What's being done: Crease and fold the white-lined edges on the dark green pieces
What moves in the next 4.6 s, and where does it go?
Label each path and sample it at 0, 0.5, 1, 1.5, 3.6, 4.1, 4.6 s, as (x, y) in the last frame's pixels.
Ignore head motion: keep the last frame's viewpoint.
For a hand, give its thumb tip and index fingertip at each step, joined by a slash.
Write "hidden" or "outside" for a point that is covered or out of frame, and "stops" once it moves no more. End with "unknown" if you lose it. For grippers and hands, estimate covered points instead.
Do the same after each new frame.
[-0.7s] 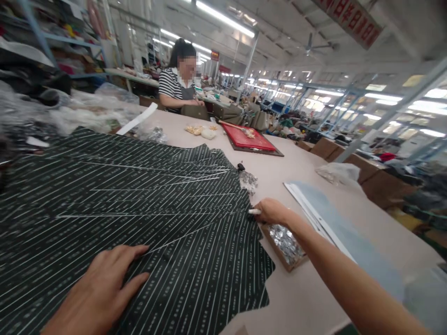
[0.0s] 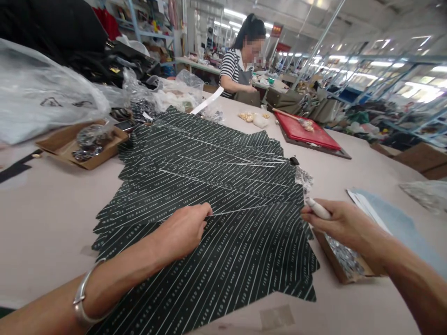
white-wrapped hand tool: (318, 209) (248, 249) (248, 253) (246, 258) (350, 247) (357, 241) (240, 238)
dark green printed fabric piece with pale back and white strip: (213, 261) (184, 295) (186, 301) (196, 303) hidden (186, 241) (194, 240)
left hand: (202, 222)/(209, 222) (203, 259)/(202, 259) (206, 269)/(210, 265) (210, 269)/(211, 270) unknown
right hand: (304, 215)/(306, 220) (220, 261)/(225, 271) (220, 262)/(218, 265) (223, 265)/(219, 272) (339, 249)/(348, 254) (342, 245)/(347, 256) (226, 248)/(225, 257)

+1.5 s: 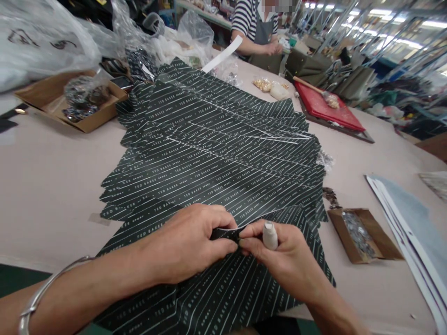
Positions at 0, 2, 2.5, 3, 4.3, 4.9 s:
white-wrapped hand tool: (270, 236) (365, 230) (380, 227) (259, 215) (244, 218) (246, 217)
dark green printed fabric piece with pale back and white strip: (217, 276) hidden (200, 215) (208, 214) stops
right hand: (243, 241)/(239, 248) (352, 232)/(361, 237) (362, 228)/(364, 239) (243, 224)/(241, 233) (234, 222)/(238, 233) (233, 223)/(233, 229)

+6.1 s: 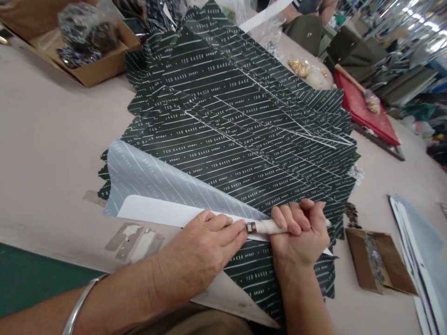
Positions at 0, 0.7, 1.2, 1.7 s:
white-wrapped hand tool: (272, 226) (271, 230) (271, 243) (248, 215)
left hand: (238, 249)/(247, 235) (237, 249)/(248, 235) (237, 247)/(242, 241) (230, 240)/(240, 238)
right hand: (325, 198)/(309, 208) (330, 207)/(309, 216) (241, 217)/(229, 229) (215, 198)/(211, 214)

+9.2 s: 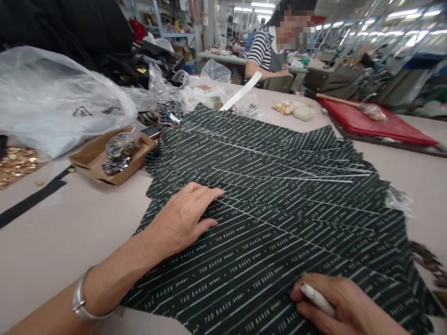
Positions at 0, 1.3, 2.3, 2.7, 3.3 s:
white-wrapped hand tool: hidden hidden (354, 321) outside outside
dark green printed fabric piece with pale back and white strip: (248, 261) (270, 273) (285, 315) outside outside
left hand: (210, 218)/(222, 193) (230, 248)/(244, 231) (289, 268)/(292, 279) (299, 331)/(294, 325) outside

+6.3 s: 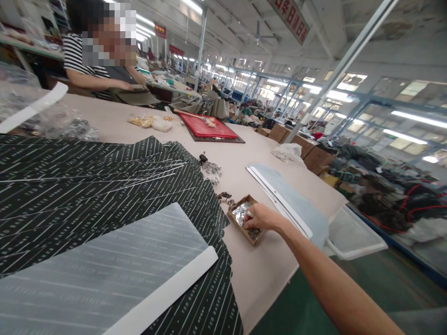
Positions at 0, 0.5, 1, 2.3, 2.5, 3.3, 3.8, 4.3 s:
white-wrapped hand tool: (249, 214) (255, 211) (244, 242) (119, 324) (119, 330) (136, 314) outside outside
right hand: (246, 228)/(247, 226) (248, 218)/(253, 224) (216, 241)/(219, 238) outside outside (154, 245)/(153, 252) (128, 265)/(110, 284) (116, 296)/(80, 327)

